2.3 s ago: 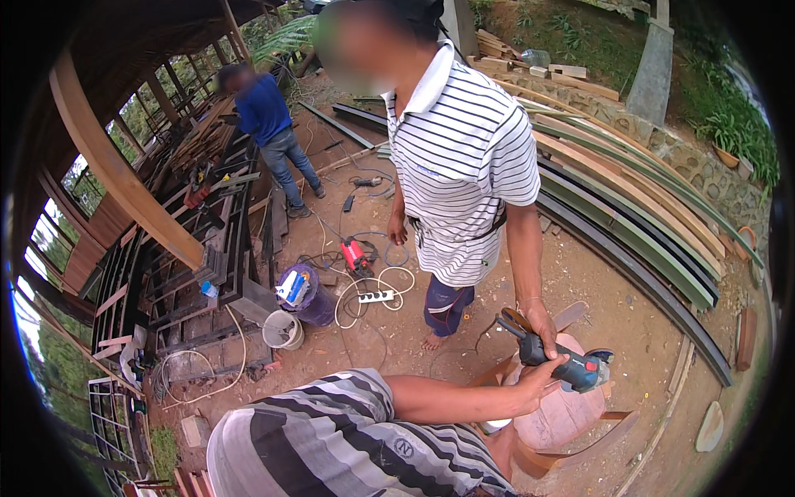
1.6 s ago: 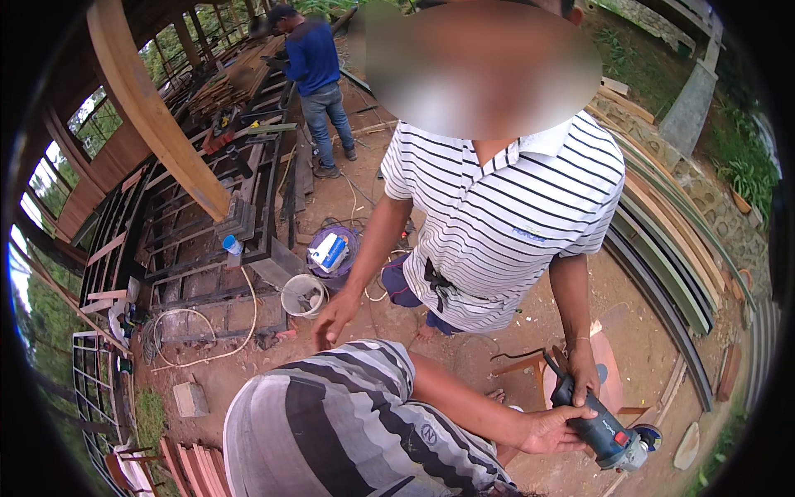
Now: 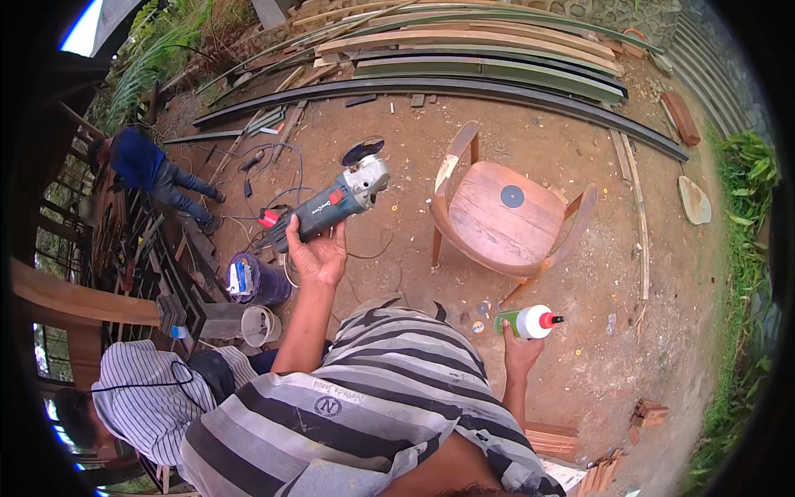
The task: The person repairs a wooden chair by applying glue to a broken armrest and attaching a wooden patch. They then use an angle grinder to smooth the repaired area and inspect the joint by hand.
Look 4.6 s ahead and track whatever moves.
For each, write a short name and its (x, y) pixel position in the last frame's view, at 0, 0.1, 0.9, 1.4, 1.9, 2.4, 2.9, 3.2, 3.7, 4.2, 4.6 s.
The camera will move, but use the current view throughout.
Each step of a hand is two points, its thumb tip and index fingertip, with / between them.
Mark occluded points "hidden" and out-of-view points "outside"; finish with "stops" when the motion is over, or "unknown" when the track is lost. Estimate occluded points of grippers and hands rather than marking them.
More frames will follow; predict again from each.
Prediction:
blue angle grinder: (333, 203) (329, 211) (287, 182) (303, 141) (378, 102) (411, 92) (425, 85) (421, 82) (400, 117) (292, 208) (218, 228)
white glue bottle with red cap: (527, 323) (525, 323) (375, 183) (487, 152) (533, 213) stops
left hand: (303, 225)/(320, 214) (290, 222)/(306, 212) (256, 189)/(270, 189) (278, 139)/(285, 144) (358, 85)/(364, 96) (397, 73)/(403, 83) (414, 66)/(419, 76) (412, 67)/(416, 76) (397, 103)/(402, 115) (336, 153)/(335, 162) (330, 170)/(333, 180)
right hand: (505, 324)/(524, 318) (505, 323)/(525, 317) (376, 219)/(395, 193) (480, 168)/(501, 174) (527, 219)/(538, 239) (448, 188)/(457, 201) (451, 186)/(453, 200) (408, 140)/(411, 152) (398, 121)/(405, 127) (291, 208)/(288, 225) (228, 214)/(221, 227)

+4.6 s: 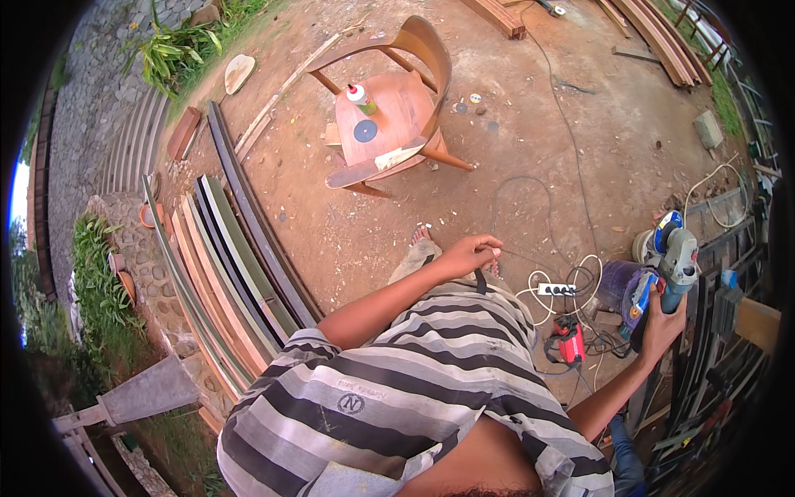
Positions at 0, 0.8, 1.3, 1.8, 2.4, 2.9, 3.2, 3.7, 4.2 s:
blue angle grinder: (674, 270) (519, 195) (488, 190) (451, 181) (423, 172) (403, 126) (404, 120) (414, 119) (416, 121)
left hand: (498, 251)/(502, 247) (518, 251)/(506, 226) (495, 242)/(469, 219) (481, 221)/(453, 219) (453, 207)/(440, 210) (385, 248)/(411, 233) (331, 261)/(370, 249) (323, 254)/(365, 246) (322, 248)/(362, 240)
right hand: (655, 283)/(669, 277) (529, 189)/(535, 186) (482, 179)/(510, 159) (441, 166)/(467, 143) (421, 165)/(441, 146) (408, 140)/(419, 119) (409, 126)/(417, 109) (418, 128)/(427, 106) (420, 125)/(431, 112)

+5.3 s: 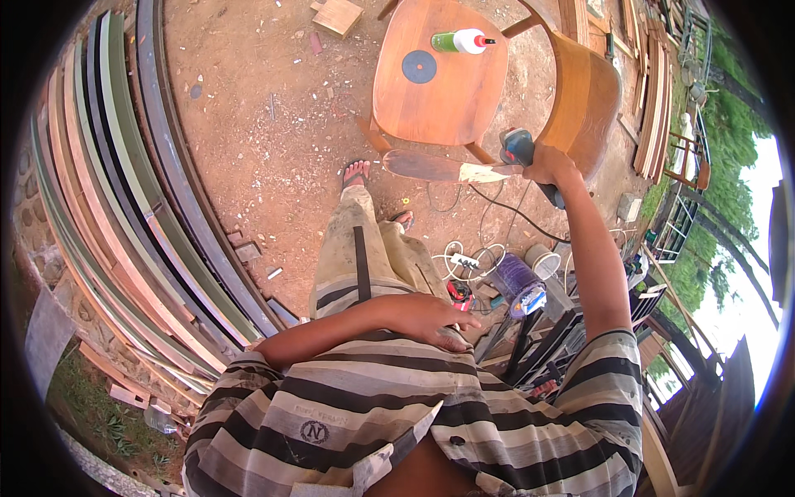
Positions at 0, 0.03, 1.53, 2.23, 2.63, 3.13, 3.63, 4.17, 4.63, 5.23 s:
blue angle grinder: (522, 152) (523, 150) (523, 165) (515, 160) (495, 161) (501, 193) (476, 202) (489, 207) (486, 194) (458, 215)
left hand: (463, 353)/(478, 324) (463, 353)/(478, 325) (452, 367)/(469, 340) (449, 370)/(467, 344) (451, 369)/(468, 343) (449, 365)/(467, 346) (432, 359)/(452, 348) (425, 351)/(440, 353) (419, 350)/(439, 349) (384, 328)/(380, 315)
right hand: (528, 173)/(540, 157) (528, 172)/(541, 157) (526, 188)/(539, 168) (509, 179)/(525, 163) (491, 179)/(504, 164) (489, 222)/(515, 203) (459, 234)/(488, 218) (468, 230)/(493, 222) (460, 220)/(484, 213) (445, 217)/(449, 215)

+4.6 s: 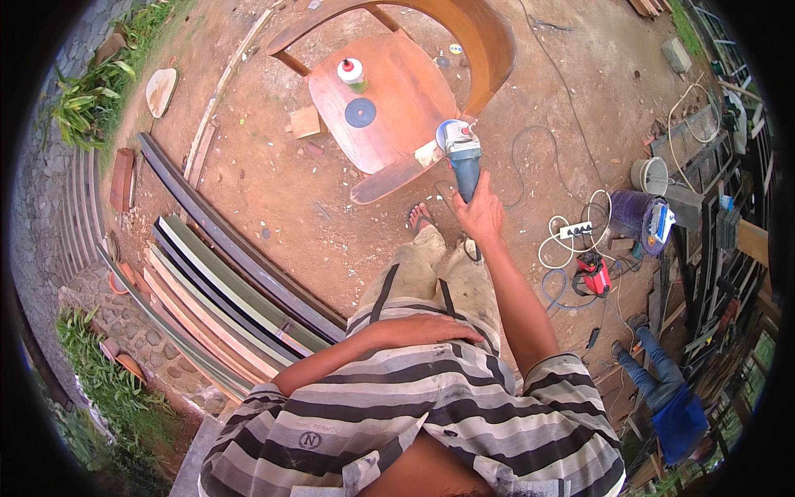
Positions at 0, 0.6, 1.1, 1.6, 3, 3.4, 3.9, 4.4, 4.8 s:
blue angle grinder: (463, 158) (468, 194) (447, 189) (453, 177) (458, 166) (458, 173) (461, 171) (465, 169) (467, 167)
left hand: (452, 343)/(485, 336) (435, 336)/(440, 326) (417, 301)/(412, 266) (420, 307)/(413, 272) (419, 297)/(423, 268) (414, 298)/(420, 268) (416, 298)/(416, 271) (436, 285)/(436, 257) (441, 277)/(441, 253)
right hand: (458, 198)/(480, 174) (451, 205)/(463, 200) (437, 204)/(444, 194) (445, 194)/(449, 183) (450, 184)/(455, 173) (450, 192)/(455, 182) (453, 189)/(458, 179) (457, 191)/(462, 181) (461, 189)/(464, 177)

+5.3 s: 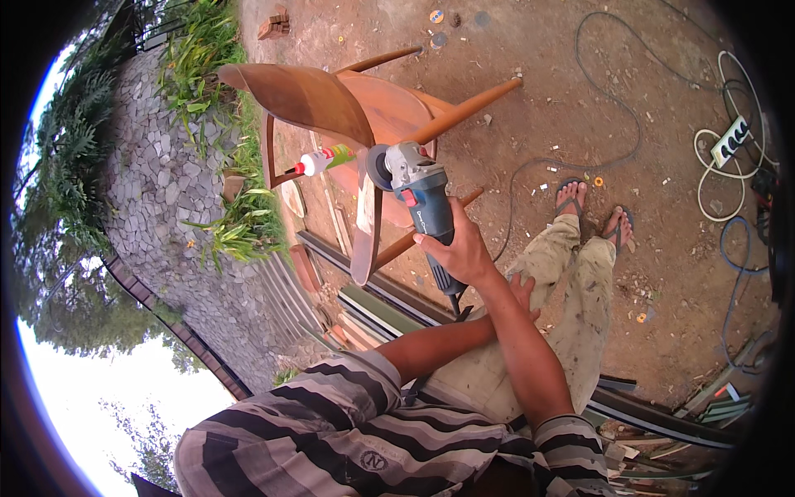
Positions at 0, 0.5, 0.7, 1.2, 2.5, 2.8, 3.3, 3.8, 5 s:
blue angle grinder: (424, 198) (420, 194) (425, 202) (432, 192) (500, 186) (538, 169) (523, 171) (522, 173) (467, 135)
left hand: (532, 310)/(530, 279) (532, 312)/(530, 280) (532, 313)/(529, 280) (531, 316)/(528, 282) (531, 329)/(533, 312) (536, 223)/(514, 175) (520, 207)/(496, 174) (524, 197)/(524, 211) (486, 155)/(475, 161)
right hand: (419, 234)/(434, 206) (416, 234)/(431, 205) (422, 238)/(434, 209) (429, 229)/(440, 197) (483, 216)/(506, 194) (510, 201)/(539, 187) (504, 198)/(527, 192) (530, 183)/(525, 185) (559, 261)/(567, 254)

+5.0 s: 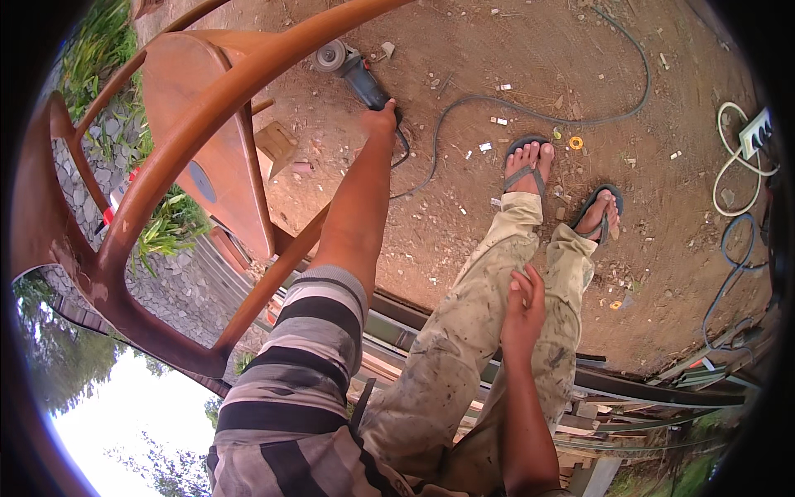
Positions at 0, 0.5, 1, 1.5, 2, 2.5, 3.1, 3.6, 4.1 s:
blue angle grinder: (358, 77) (326, 102) stops
left hand: (393, 101)/(378, 111) (386, 135)/(374, 132) (79, 258)/(100, 228) (91, 245)/(136, 213) (79, 252)/(125, 219) (79, 253)/(122, 218) (83, 250)/(125, 223) stops
right hand: (517, 283)/(528, 266) (527, 268)/(533, 252) (123, 273)/(109, 254) (114, 265)/(99, 269) (99, 267)/(107, 251) (127, 247)/(135, 239) (115, 254)/(110, 247) (109, 269)/(106, 259) (115, 261)/(112, 250)

